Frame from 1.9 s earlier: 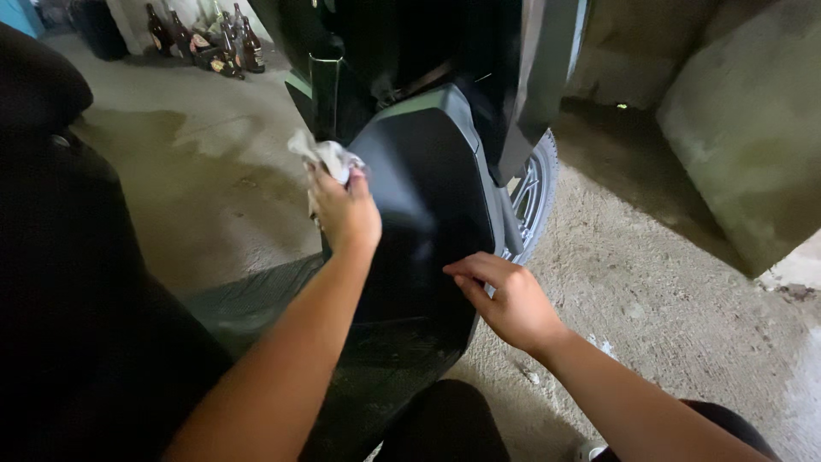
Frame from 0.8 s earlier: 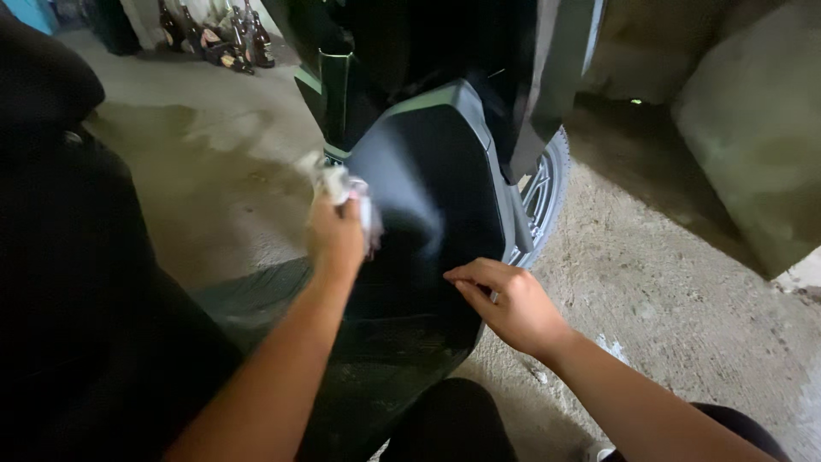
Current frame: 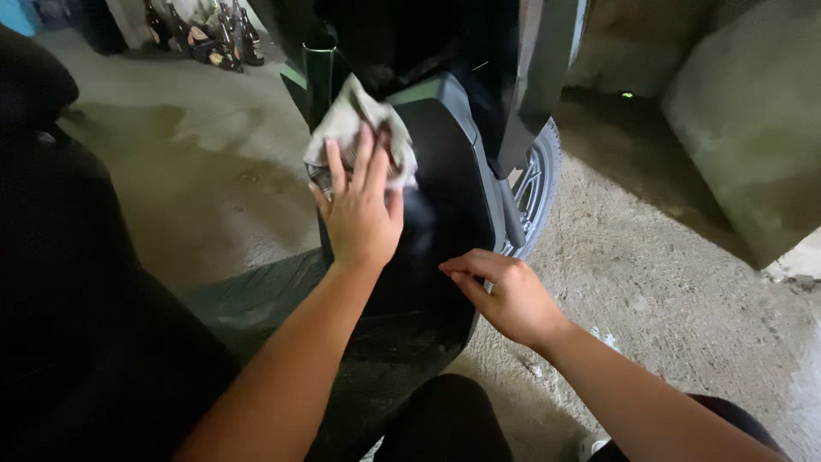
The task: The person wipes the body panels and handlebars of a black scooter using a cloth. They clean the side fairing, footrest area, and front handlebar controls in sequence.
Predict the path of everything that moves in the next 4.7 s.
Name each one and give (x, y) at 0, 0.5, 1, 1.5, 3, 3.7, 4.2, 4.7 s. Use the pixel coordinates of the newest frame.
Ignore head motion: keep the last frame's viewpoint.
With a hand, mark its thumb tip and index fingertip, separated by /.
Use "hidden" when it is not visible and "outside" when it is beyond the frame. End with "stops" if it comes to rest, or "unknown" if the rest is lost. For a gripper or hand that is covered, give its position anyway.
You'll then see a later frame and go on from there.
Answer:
dirty beige cloth: (359, 133) (354, 202) (350, 201) (330, 216) (310, 174) (324, 203) (335, 242) (353, 256)
left hand: (398, 194)/(387, 146) (350, 227)/(345, 210) (394, 239)/(366, 196) (364, 230)/(326, 207) (334, 185)/(301, 169) (351, 221)/(315, 202) (331, 233)/(328, 234) (361, 247)/(320, 189)
right hand: (456, 279)/(444, 265) (453, 279)/(442, 266) (446, 286)/(435, 275) (447, 291)/(437, 281) (450, 283)/(440, 272) stops

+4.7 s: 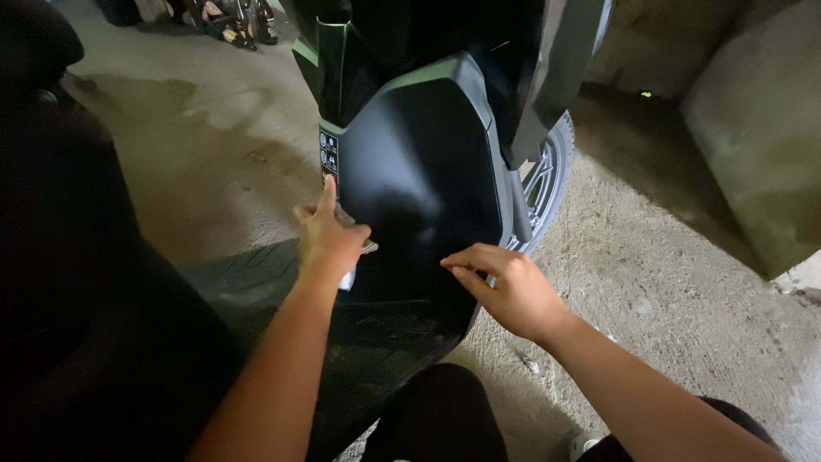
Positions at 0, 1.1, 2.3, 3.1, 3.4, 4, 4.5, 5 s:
dirty beige cloth: (355, 244) (365, 200) (359, 234) (346, 204) (341, 135) (376, 178) (442, 142) (460, 180)
left hand: (364, 235)/(325, 175) (371, 188)/(326, 131) (373, 199)/(334, 161) (359, 216)/(334, 196) (351, 151)/(325, 134) (418, 205)/(397, 182) (489, 180)/(463, 126) (493, 224)/(477, 178)
right hand: (453, 275)/(443, 265) (455, 275)/(444, 264) (452, 277)/(443, 267) (452, 282)/(442, 272) (450, 284)/(440, 275) (452, 282)/(442, 269) (493, 244)/(485, 234) (506, 244)/(496, 235)

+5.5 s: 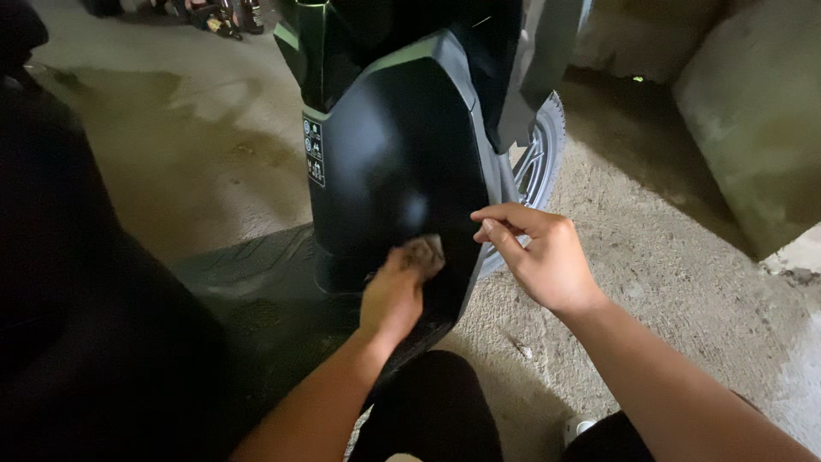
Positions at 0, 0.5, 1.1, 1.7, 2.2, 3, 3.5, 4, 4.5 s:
dirty beige cloth: (419, 257) (428, 131) (438, 90) (519, 124) (502, 171) (493, 149) (492, 112) (496, 157) (503, 173)
left hand: (416, 276)/(425, 244) (485, 174)/(427, 120) (472, 146)/(477, 116) (507, 140)/(467, 27) (491, 132)/(486, 96) (467, 104)/(479, 58) (443, 102)/(471, 78) (455, 104)/(476, 75) (451, 101)/(468, 75)
right hand: (488, 226)/(478, 216) (491, 228)/(483, 223) (501, 202)/(491, 191) (518, 150)/(531, 110) (535, 139)/(579, 84) (490, 156)/(498, 139) (501, 134)/(506, 92) (511, 155)/(511, 132) (512, 183)/(507, 156)

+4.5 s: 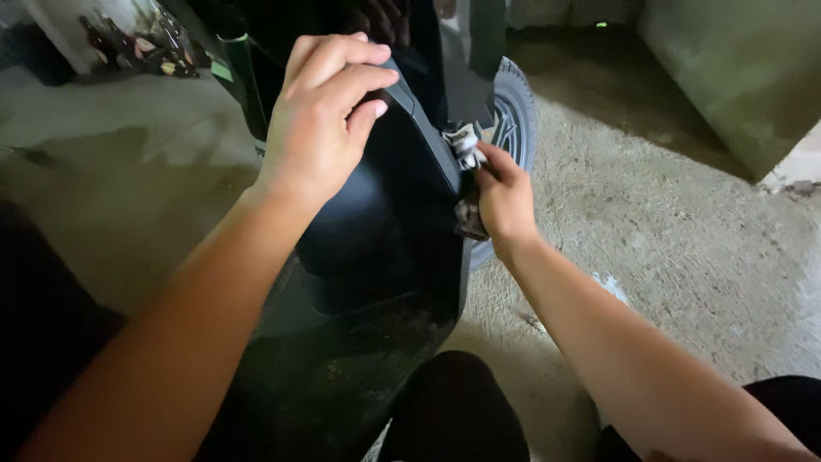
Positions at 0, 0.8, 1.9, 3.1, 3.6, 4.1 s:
dirty beige cloth: (467, 164) (461, 155) (457, 169) (456, 197) stops
left hand: (383, 109)/(390, 80) (427, 182)/(407, 104) (420, 144)/(329, 91) (441, 159)/(337, 99) (442, 158)/(340, 99) (422, 162)/(341, 91)
right hand: (478, 173)/(468, 146) (456, 187)/(467, 157) (466, 162)/(458, 135) (461, 207)/(462, 183) (465, 218)/(468, 192) (474, 175)/(463, 174)

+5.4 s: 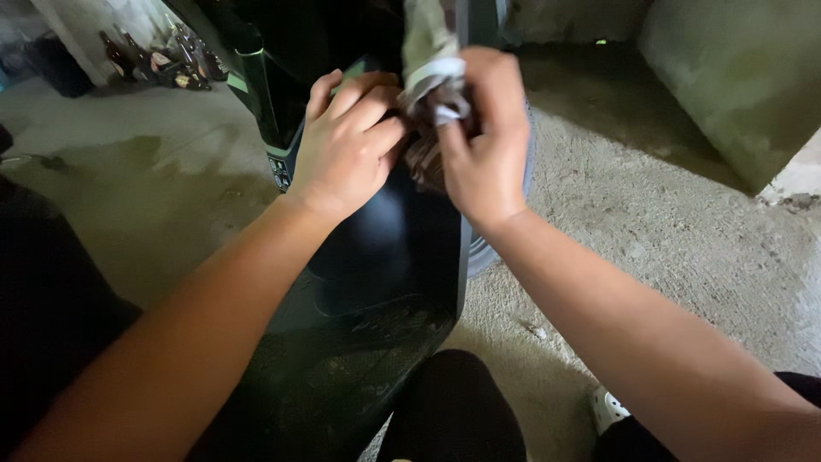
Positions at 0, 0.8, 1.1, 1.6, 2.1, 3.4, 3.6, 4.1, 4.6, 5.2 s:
dirty beige cloth: (434, 103) (458, 194) (485, 146) (436, 162) (454, 181) outside (452, 56) outside outside outside
left hand: (393, 139)/(399, 133) (404, 137)/(409, 120) (401, 136)/(406, 121) (388, 123)/(397, 115) (390, 120)/(403, 102) (388, 111)/(323, 24) (389, 103)/(343, 56) (392, 103)/(355, 87) (377, 109)/(352, 87) (378, 91)/(325, 34)
right hand: (448, 120)/(454, 85) (460, 188)/(467, 162) (490, 152)/(494, 134) (435, 185)/(442, 147) (449, 211)/(459, 177) (391, 34)/outside (404, 99)/(445, 31) outside (372, 59)/outside (394, 94)/(369, 35)

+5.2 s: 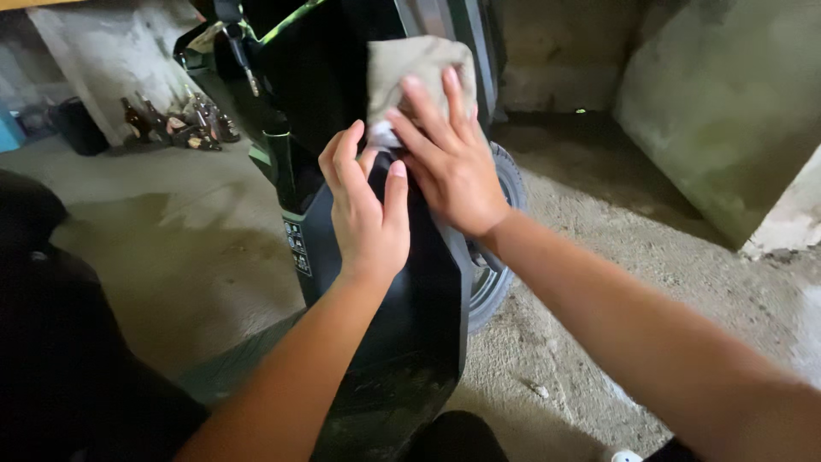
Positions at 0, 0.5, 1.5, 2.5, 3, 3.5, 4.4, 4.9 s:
dirty beige cloth: (417, 83) (496, 153) (472, 23) outside outside outside outside outside
left hand: (401, 164)/(360, 122) (422, 176)/(401, 126) (407, 158)/(331, 118) (232, 110)/(246, 133) outside outside outside outside
right hand: (412, 163)/(393, 119) (517, 200)/(491, 158) (505, 94)/(475, 31) outside outside outside outside outside

